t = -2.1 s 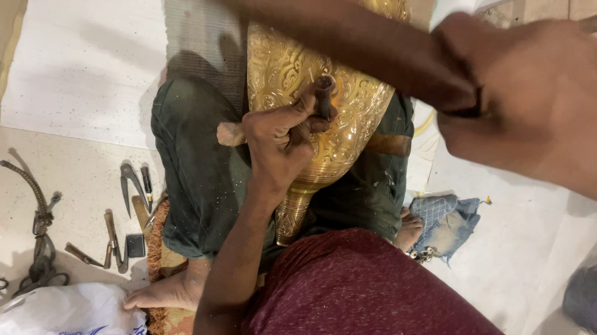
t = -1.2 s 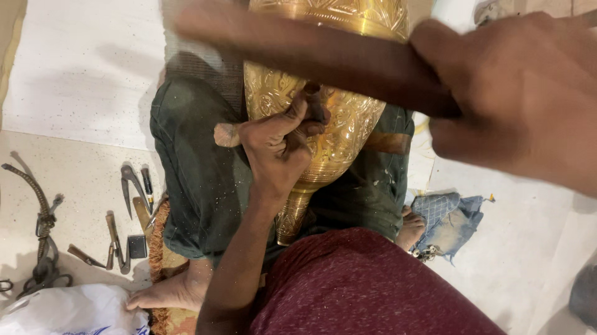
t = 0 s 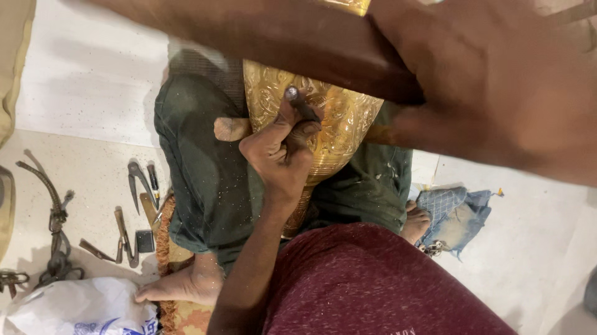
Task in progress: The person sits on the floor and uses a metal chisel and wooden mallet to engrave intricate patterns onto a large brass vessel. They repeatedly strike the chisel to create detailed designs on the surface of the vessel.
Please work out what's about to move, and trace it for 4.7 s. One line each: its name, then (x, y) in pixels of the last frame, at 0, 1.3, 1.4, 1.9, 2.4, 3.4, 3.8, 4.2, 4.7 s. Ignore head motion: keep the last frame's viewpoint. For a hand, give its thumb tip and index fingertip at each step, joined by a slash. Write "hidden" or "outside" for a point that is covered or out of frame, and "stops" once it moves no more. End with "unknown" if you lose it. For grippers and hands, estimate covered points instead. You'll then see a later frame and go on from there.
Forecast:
wooden mallet stick: (261, 33) (297, 77) (254, 62) (242, 74) (243, 77) (245, 108) (321, 127) (332, 50) (363, 28)
metal chisel: (301, 105) hidden hidden hidden hidden hidden hidden (310, 113) (323, 116)
left hand: (294, 122)/(311, 117) (301, 133)/(303, 106) (301, 131)/(307, 109) (299, 132)/(303, 112) (303, 130)/(304, 114) (296, 144)/(298, 130) (308, 143)/(307, 145) (312, 127)/(314, 99) (312, 121)/(328, 98)
right hand: (405, 112)/(400, 63) (410, 102)/(393, 58) (424, 97)/(413, 56) (384, 104)/(370, 57) (404, 99)/(378, 57) (395, 107)/(387, 83) (395, 127)/(368, 75) (430, 148)/(420, 114) (436, 131)/(439, 90)

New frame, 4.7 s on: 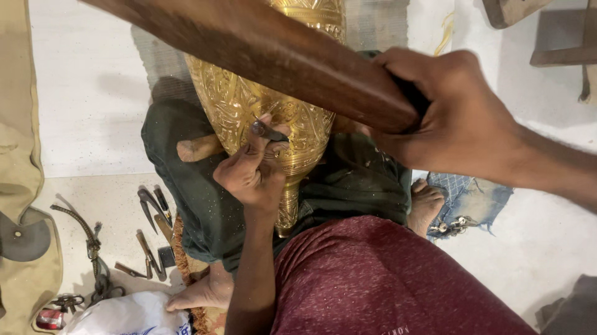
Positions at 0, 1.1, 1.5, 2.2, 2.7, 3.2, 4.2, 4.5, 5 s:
wooden mallet stick: (261, 51) (252, 61) (241, 48) (242, 125) (221, 133) (213, 147) (381, 141) (379, 120) (336, 74)
metal chisel: (271, 133) (276, 129) (274, 132) hidden hidden hidden (298, 64) (253, 68) (261, 96)
left hand: (266, 138)/(265, 117) (271, 152)/(275, 118) (271, 148)/(273, 132) (267, 157)/(266, 138) (266, 160)/(267, 144) (277, 169)/(271, 158) (285, 93)/(309, 65) (260, 80)/(270, 63) (267, 105)/(241, 81)
right hand: (367, 131)/(357, 91) (389, 133)/(384, 85) (388, 133)/(381, 101) (375, 145)/(358, 98) (364, 138)/(354, 104) (354, 148)/(322, 99) (352, 199)/(362, 189) (359, 179)/(367, 163) (373, 145)/(380, 122)

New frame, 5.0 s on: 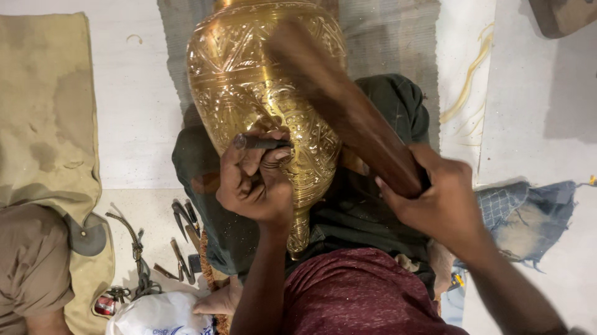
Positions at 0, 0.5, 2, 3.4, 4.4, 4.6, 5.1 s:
wooden mallet stick: (347, 110) (215, 109) (225, 126) (399, 60) (442, 70) (358, 87) (336, 99)
metal chisel: (263, 142) hidden hidden (295, 133) (310, 134) (312, 134) (318, 137)
left hand: (270, 149)/(241, 132) (255, 158)/(250, 159) (272, 159)/(262, 160) (275, 158)/(286, 119) (284, 164)/(305, 126) (287, 165)/(307, 124) (289, 165)/(314, 128)
right hand: (387, 184)/(395, 160) (400, 171)/(380, 115) (390, 138)/(369, 89) (393, 125)/(397, 106) (416, 148)/(420, 133) (411, 159)/(422, 154) (421, 176)/(415, 157)

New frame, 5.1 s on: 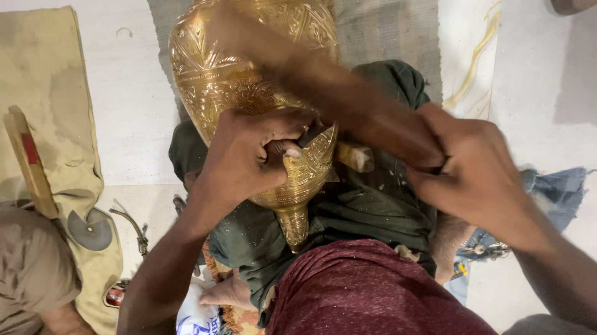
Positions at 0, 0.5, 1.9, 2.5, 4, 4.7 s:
wooden mallet stick: (331, 91) (351, 97) (387, 101) (503, 156) (388, 141) (445, 168)
metal chisel: (312, 132) (317, 136) (324, 139) (325, 144) (321, 164) (275, 92)
left hand: (284, 161)/(307, 124) (283, 150)/(312, 128) (287, 139)/(328, 124) (288, 145)/(332, 133) (278, 154)/(319, 151) (250, 108)/(274, 53)
right hand: (418, 169)/(412, 149) (411, 185)/(414, 176) (394, 195)/(406, 183) (391, 203)/(405, 192) (368, 219)/(376, 209) (357, 227)/(374, 217)

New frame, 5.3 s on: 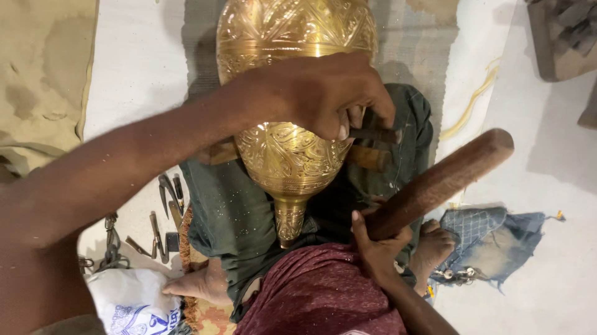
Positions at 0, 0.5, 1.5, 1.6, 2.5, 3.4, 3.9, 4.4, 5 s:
wooden mallet stick: (438, 184) (415, 176) (426, 191) (434, 179) (467, 192) (419, 149) (467, 182) (449, 182) (472, 183)
metal chisel: (373, 135) (366, 158) (366, 159) (366, 159) (370, 156) (367, 152) (367, 149) (367, 147) (366, 142)
left hand: (339, 130)/(388, 117) (342, 143)/(368, 153) (342, 145)/(355, 161) (340, 149)/(346, 154) (338, 138)/(339, 127) (335, 137)/(364, 145) (332, 131)/(338, 145) (333, 130)/(339, 138) (339, 127)/(328, 125)
right hand: (356, 211)/(364, 210) (345, 207)/(358, 200) (347, 192)/(360, 191) (346, 190)/(354, 194) (350, 192)/(359, 195) (345, 203)/(359, 199) (357, 203)/(378, 197) (348, 205)/(362, 200) (362, 202)/(369, 205)

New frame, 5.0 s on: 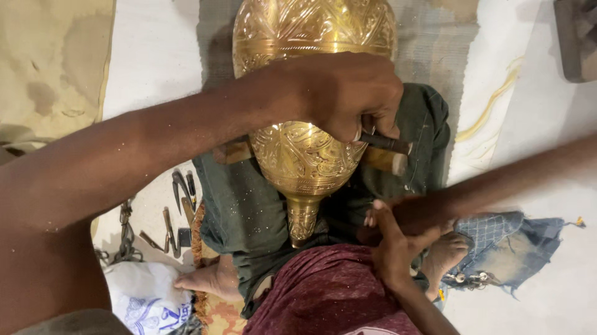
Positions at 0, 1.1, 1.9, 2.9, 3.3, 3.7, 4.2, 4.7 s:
wooden mallet stick: (494, 186) (470, 158) (519, 143) (497, 52) (428, 60) (398, 55) (432, 46) (507, 92)
metal chisel: (384, 143) (378, 123) (373, 111) (350, 104) (348, 103) (346, 104) (339, 107) (335, 114)
left hand: (356, 127)/(345, 126) (357, 114)/(372, 115) (341, 113)/(361, 107) (324, 111)/(351, 87) (315, 113)/(343, 89) (316, 114)/(340, 92) (318, 114)/(334, 96) (303, 119)/(329, 108)
right hand: (377, 203)/(384, 206) (399, 206)/(417, 191) (420, 195)/(432, 182) (416, 142)/(428, 134) (429, 153)/(447, 139) (440, 150)/(463, 164) (419, 151)/(430, 134) (412, 156)/(427, 155)

